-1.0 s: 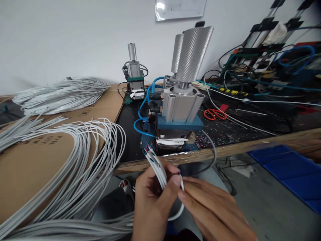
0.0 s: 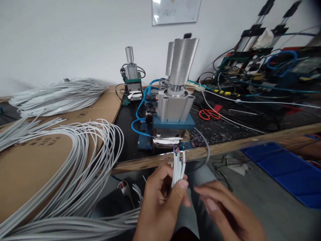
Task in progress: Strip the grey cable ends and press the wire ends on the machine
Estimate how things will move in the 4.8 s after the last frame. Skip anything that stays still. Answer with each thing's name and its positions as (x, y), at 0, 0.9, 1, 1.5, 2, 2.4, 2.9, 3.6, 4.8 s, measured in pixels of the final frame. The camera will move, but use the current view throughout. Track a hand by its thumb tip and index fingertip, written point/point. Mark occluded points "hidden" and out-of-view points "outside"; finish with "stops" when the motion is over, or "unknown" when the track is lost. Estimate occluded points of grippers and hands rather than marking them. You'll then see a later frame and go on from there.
bundle of grey cables: (178, 171) (167, 182) (165, 186) (159, 199) (152, 174) (155, 173) stops
grey cable: hidden (187, 206) (189, 207) (183, 220) (176, 197) (176, 197) (176, 195) (176, 195) (176, 198)
left hand: (186, 177)/(187, 186) (184, 184)/(186, 194) (180, 187)/(182, 196) (181, 217)/(179, 223) (167, 171)/(167, 178) (169, 171)/(170, 176) (172, 172)/(170, 180) (172, 175)/(172, 177) (175, 172)/(172, 177)
right hand: (207, 202)/(193, 193) (184, 192)/(185, 210) (184, 192)/(188, 210) (178, 215)/(190, 234) (172, 178)/(170, 199) (173, 179)/(170, 196) (173, 181)/(166, 193) (175, 184)/(168, 187) (173, 180)/(168, 193)

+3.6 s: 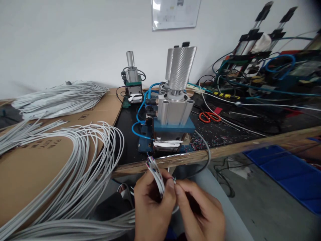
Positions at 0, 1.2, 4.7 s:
bundle of grey cables: (157, 177) (158, 176) (142, 185)
grey cable: (177, 199) (177, 203) (183, 181)
left hand: (172, 179)/(172, 181) (175, 175)/(172, 181) (165, 186)/(168, 181)
right hand: (176, 188)/(168, 191) (174, 184)/(168, 197) (181, 176)/(175, 169)

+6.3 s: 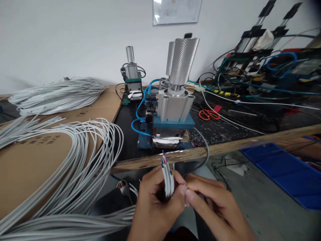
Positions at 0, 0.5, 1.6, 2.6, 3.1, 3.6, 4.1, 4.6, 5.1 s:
bundle of grey cables: (168, 179) (168, 174) (157, 173) (152, 166) (126, 162) (120, 182) (116, 194) (117, 195) (119, 192)
grey cable: (186, 197) (183, 199) (176, 203) (176, 186) (172, 167) (170, 165) stops
left hand: (183, 186)/(185, 193) (184, 184)/(181, 194) (175, 175)/(172, 183) (168, 167)/(167, 174) (143, 157)/(142, 153) (147, 176)/(144, 172) (151, 186)/(144, 179) (147, 185)/(144, 181) (148, 184)/(147, 181)
right hand: (184, 189)/(187, 209) (182, 185)/(186, 206) (179, 181)/(176, 205) (179, 183)/(169, 177) (177, 165)/(168, 158) (176, 155)/(168, 149) stops

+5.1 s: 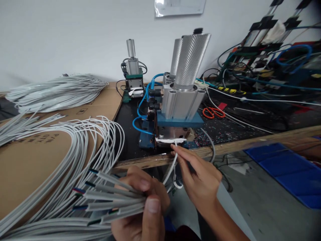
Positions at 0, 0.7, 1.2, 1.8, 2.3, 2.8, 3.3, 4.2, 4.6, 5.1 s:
bundle of grey cables: (120, 199) (137, 177) (169, 162) (173, 164) (166, 175) (158, 172) (158, 168) (155, 172) (153, 179) (156, 167)
grey cable: (172, 167) (189, 174) (184, 204) hidden hidden hidden hidden hidden hidden hidden
grey cable: hidden hidden hidden (191, 178) (190, 199) (185, 199) (182, 205) (177, 202) stops
left hand: (153, 190)/(152, 187) (162, 178)/(159, 177) (174, 169)/(178, 175) (176, 171)/(184, 174) (188, 181)/(190, 186) (179, 185)/(179, 191) (177, 172)/(178, 182) (172, 172)/(172, 173) (171, 175)/(169, 177) (172, 172)/(172, 172)
right hand: (179, 153)/(173, 148) (192, 178)/(181, 173) (199, 207)/(186, 198) (198, 173)/(192, 178) (190, 187)/(185, 201) (185, 183)/(187, 201) (184, 177)/(180, 192) (178, 180)/(171, 192) (179, 179)/(169, 192) (177, 179)/(171, 197)

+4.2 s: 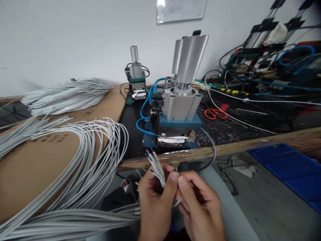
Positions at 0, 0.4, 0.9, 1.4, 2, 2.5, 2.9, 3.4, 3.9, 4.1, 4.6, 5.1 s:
bundle of grey cables: (158, 169) (155, 176) (159, 165) (158, 167) (156, 175) (160, 170) (156, 161) (142, 163) (129, 191) (127, 192) stops
grey cable: (179, 197) (179, 196) (178, 197) (179, 194) (176, 185) (175, 178) (174, 181) (179, 173) (175, 163) (172, 163) (170, 161) (170, 161)
left hand: (174, 170)/(174, 171) (172, 173)/(171, 174) (173, 169)/(174, 170) (174, 167)/(173, 173) (169, 171)/(173, 176) (173, 167)/(174, 169) (170, 162)/(171, 167) (158, 161)/(161, 165) (159, 186)/(166, 180) (160, 188)/(165, 182) (159, 191)/(166, 186) (159, 188)/(165, 186)
right hand: (179, 177)/(173, 189) (180, 175)/(171, 188) (178, 175)/(172, 192) (178, 174)/(173, 190) (176, 171)/(173, 185) (175, 169)/(170, 179) (177, 174)/(170, 173) (181, 169)/(174, 164) (179, 153)/(174, 151) (178, 151)/(174, 148) (176, 148)/(173, 143) (178, 149)/(172, 143)

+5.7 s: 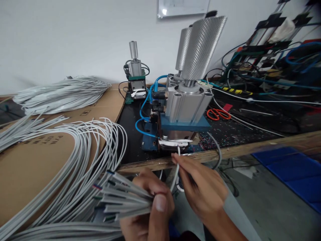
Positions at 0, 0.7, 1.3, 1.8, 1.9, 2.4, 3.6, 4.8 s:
bundle of grey cables: (129, 197) (156, 174) (150, 175) (165, 162) (170, 163) (173, 167) (152, 193) (162, 171)
grey cable: (177, 172) (184, 199) (183, 203) (186, 203) (188, 202) hidden hidden hidden
grey cable: hidden hidden hidden hidden hidden (200, 184) (184, 217) (183, 200)
left hand: (161, 186)/(165, 190) (180, 177)/(180, 178) (175, 179)/(176, 183) (173, 171)/(178, 171) (177, 172)/(182, 176) (179, 175)/(185, 182) (185, 214)/(183, 219) (181, 183)/(178, 182)
right hand: (183, 164)/(173, 158) (189, 198)/(176, 193) (189, 204)/(172, 193) (199, 206)/(186, 196) (205, 212)/(190, 196) (205, 172)/(198, 179) (186, 211)/(190, 232) (184, 187)/(177, 206)

